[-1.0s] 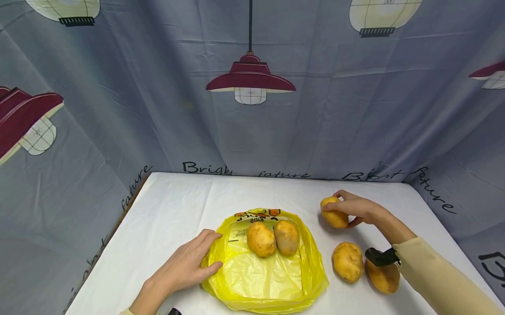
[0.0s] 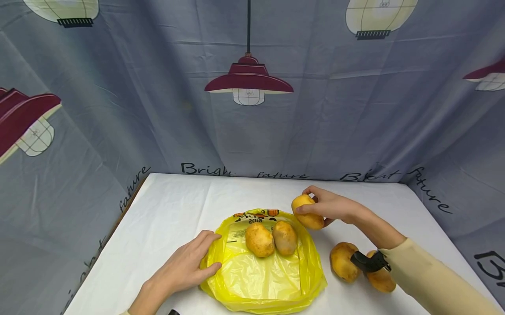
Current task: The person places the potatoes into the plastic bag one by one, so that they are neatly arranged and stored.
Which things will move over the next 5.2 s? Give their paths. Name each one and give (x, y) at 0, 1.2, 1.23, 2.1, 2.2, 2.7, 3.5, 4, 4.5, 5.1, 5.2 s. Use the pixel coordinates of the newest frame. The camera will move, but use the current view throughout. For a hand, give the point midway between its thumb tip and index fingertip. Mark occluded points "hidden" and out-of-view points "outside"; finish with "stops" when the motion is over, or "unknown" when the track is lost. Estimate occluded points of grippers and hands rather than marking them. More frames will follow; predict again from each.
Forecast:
yellow potato: (308, 213) (277, 229) (276, 229) (256, 234) (254, 234) (245, 236) (235, 239) (232, 243) stops
right hand: (304, 204) (272, 224) (271, 225) (252, 229) (250, 230) (241, 232) (233, 234) stops

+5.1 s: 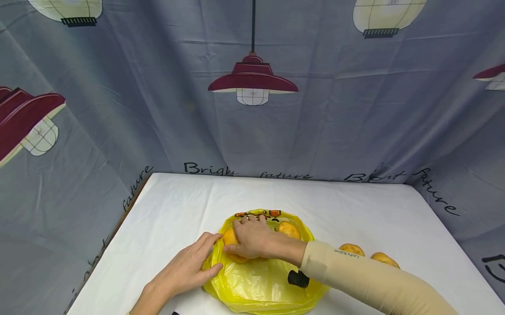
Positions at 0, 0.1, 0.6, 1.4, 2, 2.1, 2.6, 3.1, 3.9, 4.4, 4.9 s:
right hand: (236, 238) (236, 237) (240, 230) (254, 218) (268, 208) (272, 207) (297, 198) (323, 194) (360, 201) (378, 212) (395, 221)

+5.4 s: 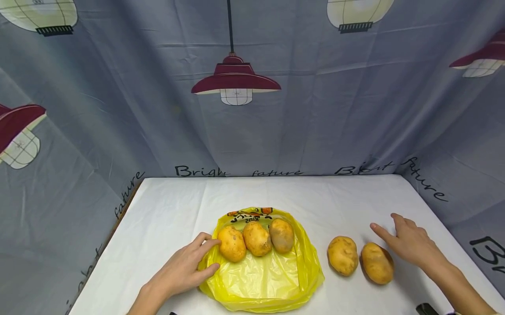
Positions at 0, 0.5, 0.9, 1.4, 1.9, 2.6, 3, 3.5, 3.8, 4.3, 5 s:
oblong yellow potato: (376, 263) (376, 263) (376, 263) (376, 263) (375, 263) (377, 264) (380, 264) (389, 262) (388, 259) (378, 255) (347, 249)
right hand: (391, 220) (389, 235) (389, 236) (384, 242) (380, 252) (380, 255) (384, 256) (395, 255) (395, 251) (384, 246) (353, 241)

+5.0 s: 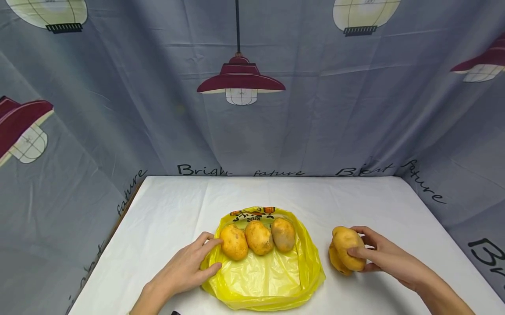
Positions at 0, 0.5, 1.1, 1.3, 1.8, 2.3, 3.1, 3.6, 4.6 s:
oblong yellow potato: (349, 249) (330, 246) (317, 243) (310, 245) (298, 251) (291, 259) (289, 275) stops
right hand: (355, 241) (333, 238) (318, 236) (312, 239) (298, 246) (292, 254) (293, 270) (290, 270) (276, 246)

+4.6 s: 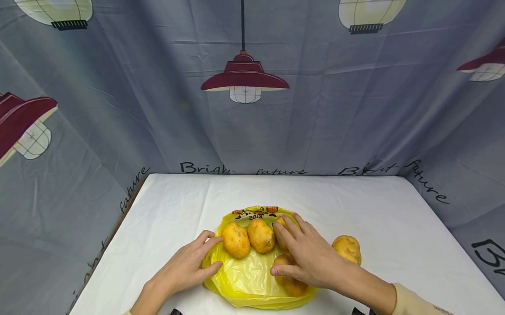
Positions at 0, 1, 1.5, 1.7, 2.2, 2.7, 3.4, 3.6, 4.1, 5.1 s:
right hand: (279, 245) (321, 231) (343, 233) (353, 233) (357, 239) (353, 237) (348, 239) (346, 240) (346, 241) (353, 232)

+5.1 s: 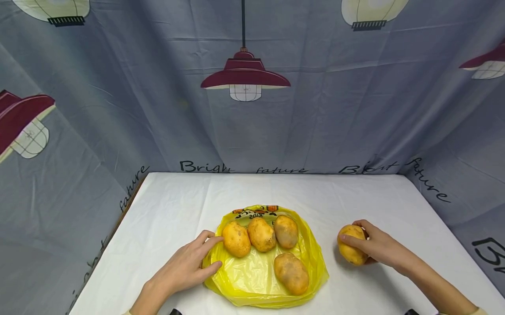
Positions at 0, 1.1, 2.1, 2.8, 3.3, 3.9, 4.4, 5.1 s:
yellow potato: (353, 245) (329, 237) (294, 246) (281, 248) (267, 254) (257, 265) (254, 271) (254, 274)
right hand: (353, 231) (326, 225) (288, 236) (278, 239) (263, 248) (252, 258) (250, 270) (250, 277)

